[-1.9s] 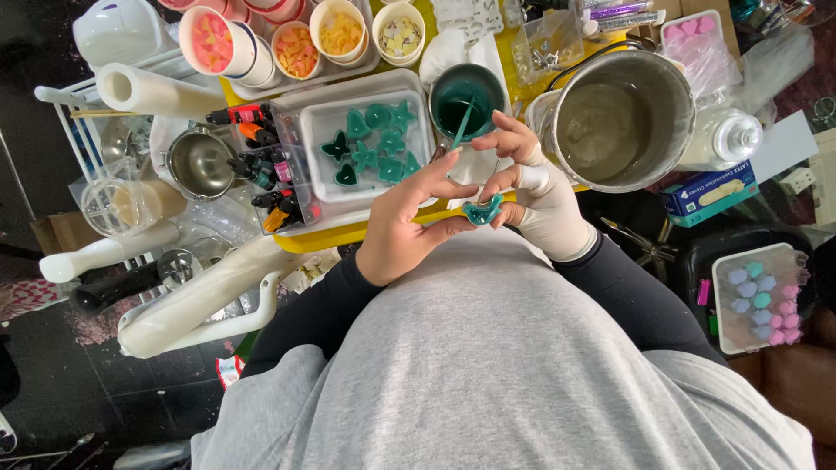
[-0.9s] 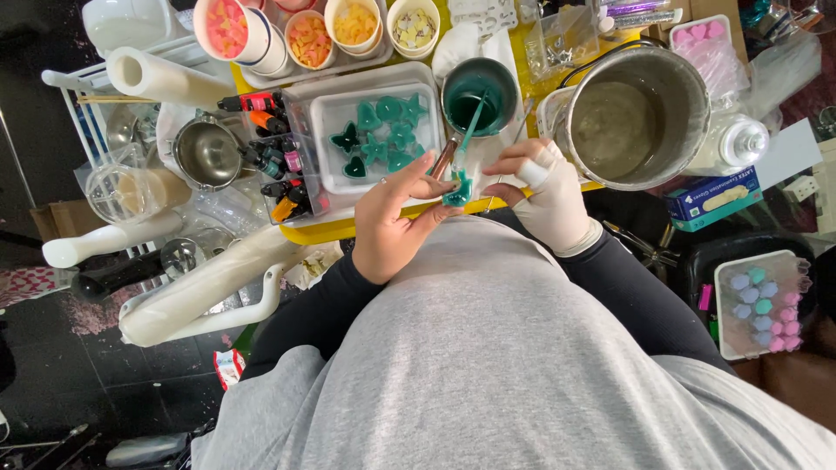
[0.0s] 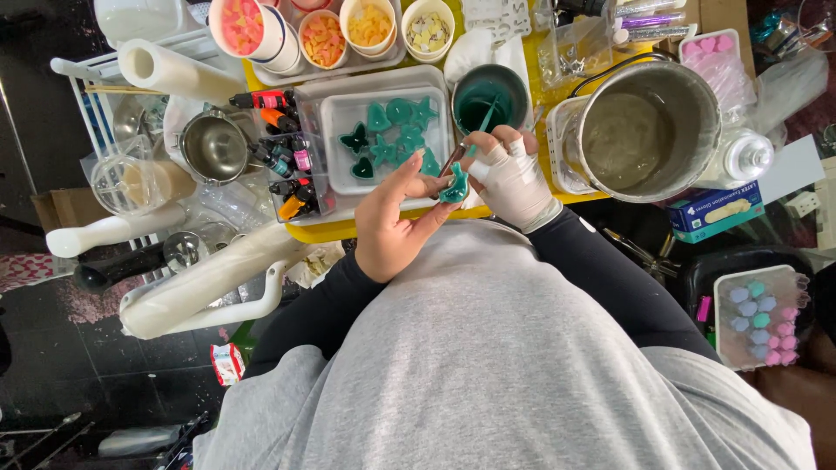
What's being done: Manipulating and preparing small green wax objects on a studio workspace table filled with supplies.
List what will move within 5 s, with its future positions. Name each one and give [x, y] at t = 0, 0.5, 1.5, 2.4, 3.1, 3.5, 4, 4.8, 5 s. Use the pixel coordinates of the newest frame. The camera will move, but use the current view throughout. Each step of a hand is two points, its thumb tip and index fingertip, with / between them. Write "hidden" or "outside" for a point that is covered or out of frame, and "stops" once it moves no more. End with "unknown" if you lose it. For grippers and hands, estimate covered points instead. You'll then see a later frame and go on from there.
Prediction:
small green wax shape: [455, 188] [457, 183] [434, 183] [441, 213] [446, 225] [442, 211] [446, 206] stops
green-coated plastic pipette: [486, 123] [502, 126] [494, 121] [473, 138] stops
left hand: [453, 203]/[416, 149] [458, 196]/[419, 140] [432, 196]/[384, 139] [432, 228]/[385, 148] [446, 244]/[397, 158] [444, 226]/[386, 150] [447, 222]/[390, 146] [451, 223]/[386, 144] [452, 222]/[377, 147]
right hand: [474, 179]/[464, 166] [494, 155]/[499, 138] [501, 168]/[488, 148] [453, 227]/[440, 188] [470, 267]/[468, 193] [482, 258]/[481, 181] [479, 245]/[490, 181] [479, 247]/[497, 201] [511, 239]/[525, 176]

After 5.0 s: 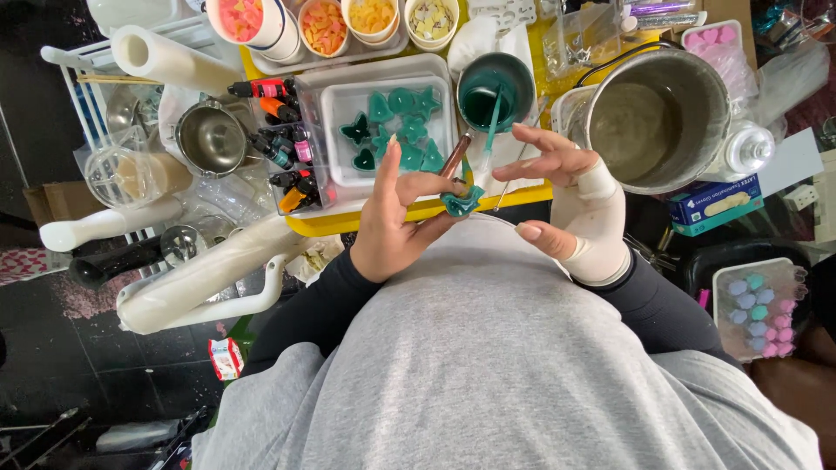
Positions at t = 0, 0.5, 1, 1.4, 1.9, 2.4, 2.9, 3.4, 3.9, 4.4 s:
small green wax shape: [461, 201] [465, 203] [458, 193] [453, 190] [464, 212] [460, 215] [463, 218] [465, 217] [480, 222] [475, 218]
left hand: [460, 215]/[388, 138] [463, 215]/[394, 141] [458, 208]/[384, 144] [455, 203]/[372, 141] [459, 225]/[390, 139] [457, 230]/[383, 141] [464, 234]/[389, 141] [466, 230]/[384, 146] [477, 233]/[405, 141] [472, 232]/[393, 141]
right hand: [525, 232]/[539, 168] [497, 242]/[509, 185] [494, 258]/[499, 183] [520, 233]/[526, 182] [498, 218]/[485, 194] [488, 235]/[486, 209] [500, 239]/[493, 217] [557, 211]/[505, 183] [587, 238]/[506, 188] [577, 277]/[522, 188]

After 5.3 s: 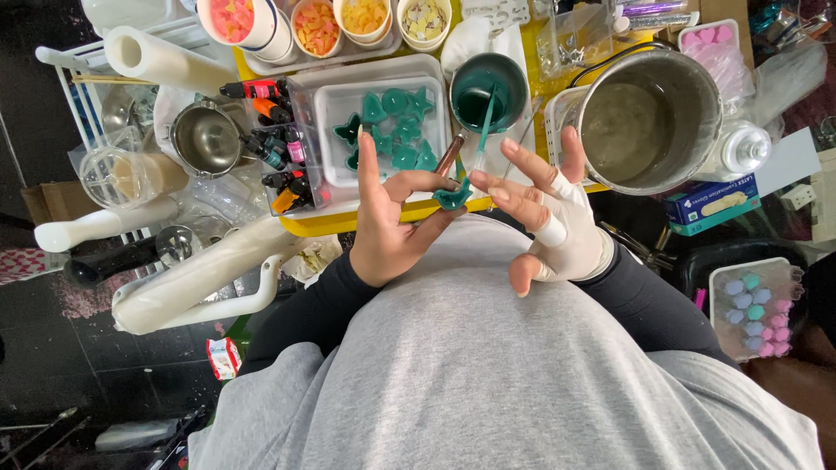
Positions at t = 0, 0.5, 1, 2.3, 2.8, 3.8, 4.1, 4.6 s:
small green wax shape: [453, 196] [449, 191] [444, 186] [436, 211] [397, 210] [331, 105] [334, 108] [316, 115]
left hand: [455, 212]/[361, 138] [457, 205]/[363, 140] [458, 199]/[361, 140] [436, 221]/[345, 148] [397, 222]/[299, 147] [310, 228]/[235, 175] [311, 226]/[238, 173] [324, 220]/[294, 170]
right hand: [519, 293]/[490, 189] [512, 279]/[491, 173] [494, 290]/[482, 184] [452, 231]/[439, 196] [410, 218]/[408, 197] [341, 116]/[340, 93] [345, 119]/[345, 95] [338, 130]/[344, 112]

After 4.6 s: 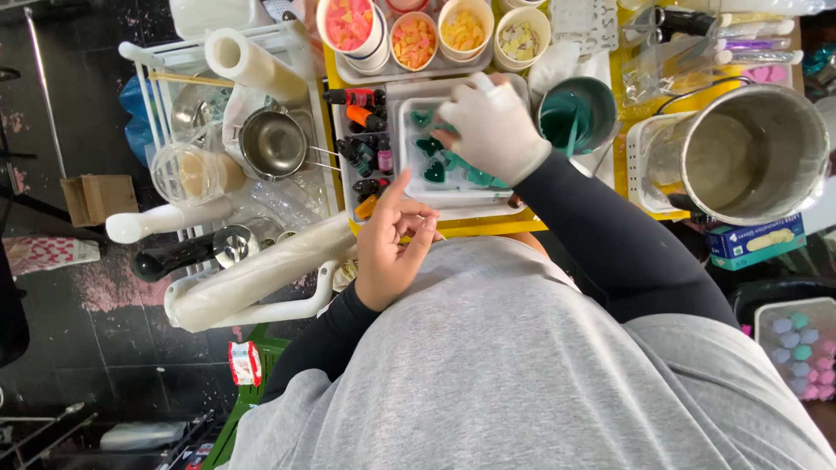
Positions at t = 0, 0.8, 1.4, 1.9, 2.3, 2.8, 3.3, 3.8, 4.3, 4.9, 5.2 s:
green-coated plastic pipette: [572, 134] [572, 134] [575, 149] [762, 153] [830, 185] [781, 197] [751, 195] [740, 177] [733, 187] [708, 191] [710, 182]
small metal saucepan with wooden handle: [576, 115] [576, 115] [564, 114] [697, 137] [773, 158] [705, 157] [689, 162] [715, 160] [723, 140] stops
left hand: [432, 223]/[408, 173] [525, 194]/[513, 163] [514, 185]/[507, 177] [593, 202]/[576, 193] [673, 186]/[653, 178] [625, 173]/[609, 170] [611, 166]/[597, 153] [653, 164]/[649, 150] [705, 224]/[706, 237] [698, 212]/[699, 230] [711, 218]/[709, 233]
right hand: [437, 138]/[445, 121] [561, 196]/[554, 161] [572, 190]/[580, 163] outside/[827, 169] outside [832, 222]/[827, 206] [805, 223]/[795, 203] [797, 185]/[780, 176] [729, 213]/[760, 208] [699, 229]/[732, 223] [708, 231]/[730, 237]

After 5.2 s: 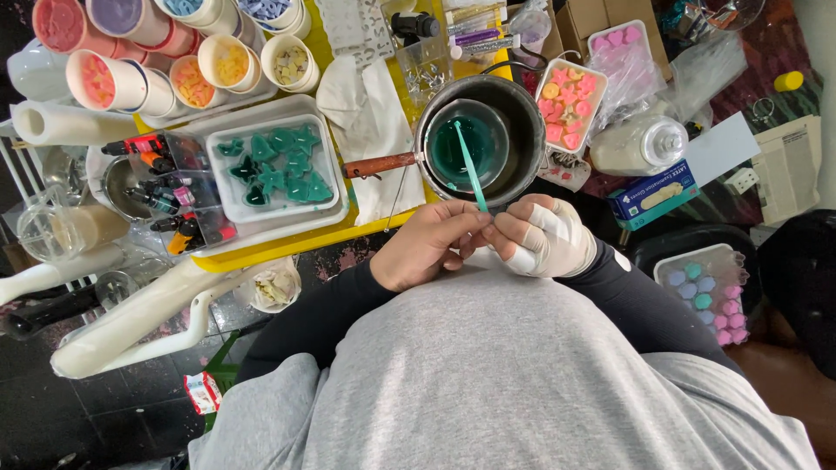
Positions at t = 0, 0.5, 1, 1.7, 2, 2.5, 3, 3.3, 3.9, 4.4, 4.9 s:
green-coated plastic pipette: [474, 180] [476, 180] [476, 179] [473, 171] [474, 182] [473, 181] [469, 174] [468, 174] [468, 193] stops
left hand: [482, 216]/[488, 229] [483, 214]/[483, 225] [481, 207]/[481, 221] [479, 203]/[479, 214] [478, 201]/[477, 214] [477, 199]/[480, 213] [473, 188]/[473, 201] [473, 188]/[474, 201] [471, 181]/[470, 192] [469, 176]/[471, 185] [471, 173]/[470, 182]
right hand: [487, 227]/[493, 233] [488, 236]/[482, 234] [482, 229]/[489, 238] [477, 226]/[486, 237] [479, 235]/[484, 240] [477, 238]/[482, 244] [470, 236]/[479, 242] [467, 237]/[480, 243] [459, 254]/[477, 254] [459, 255]/[485, 258] [459, 255]/[485, 255]

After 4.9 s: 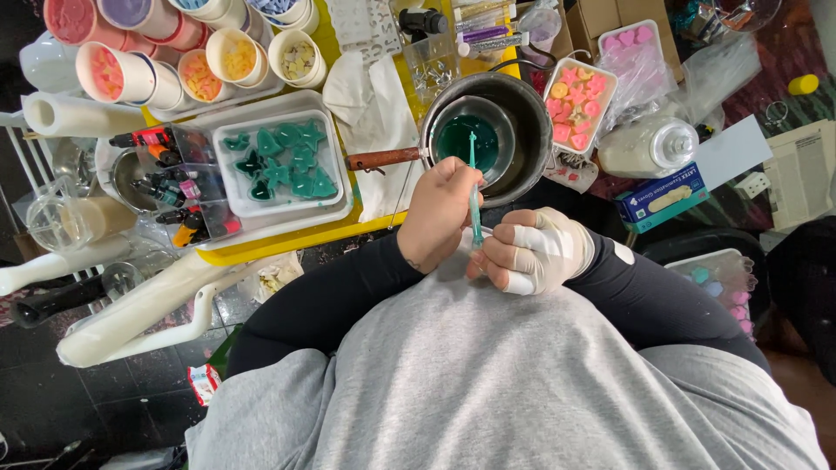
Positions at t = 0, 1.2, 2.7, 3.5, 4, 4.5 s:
green-coated plastic pipette: [474, 196] [468, 213] [473, 189] [474, 175] [483, 168] [477, 159]
left hand: [476, 174]/[476, 183] [470, 166]/[467, 175] [474, 190]/[484, 209] [465, 201]/[488, 218] [467, 213]/[498, 242] [471, 229]/[484, 253]
right hand: [463, 257]/[489, 258] [456, 267]/[487, 271] [466, 265]/[463, 243] [521, 229]/[527, 196] [477, 190]/[476, 199] [467, 221]/[471, 226]

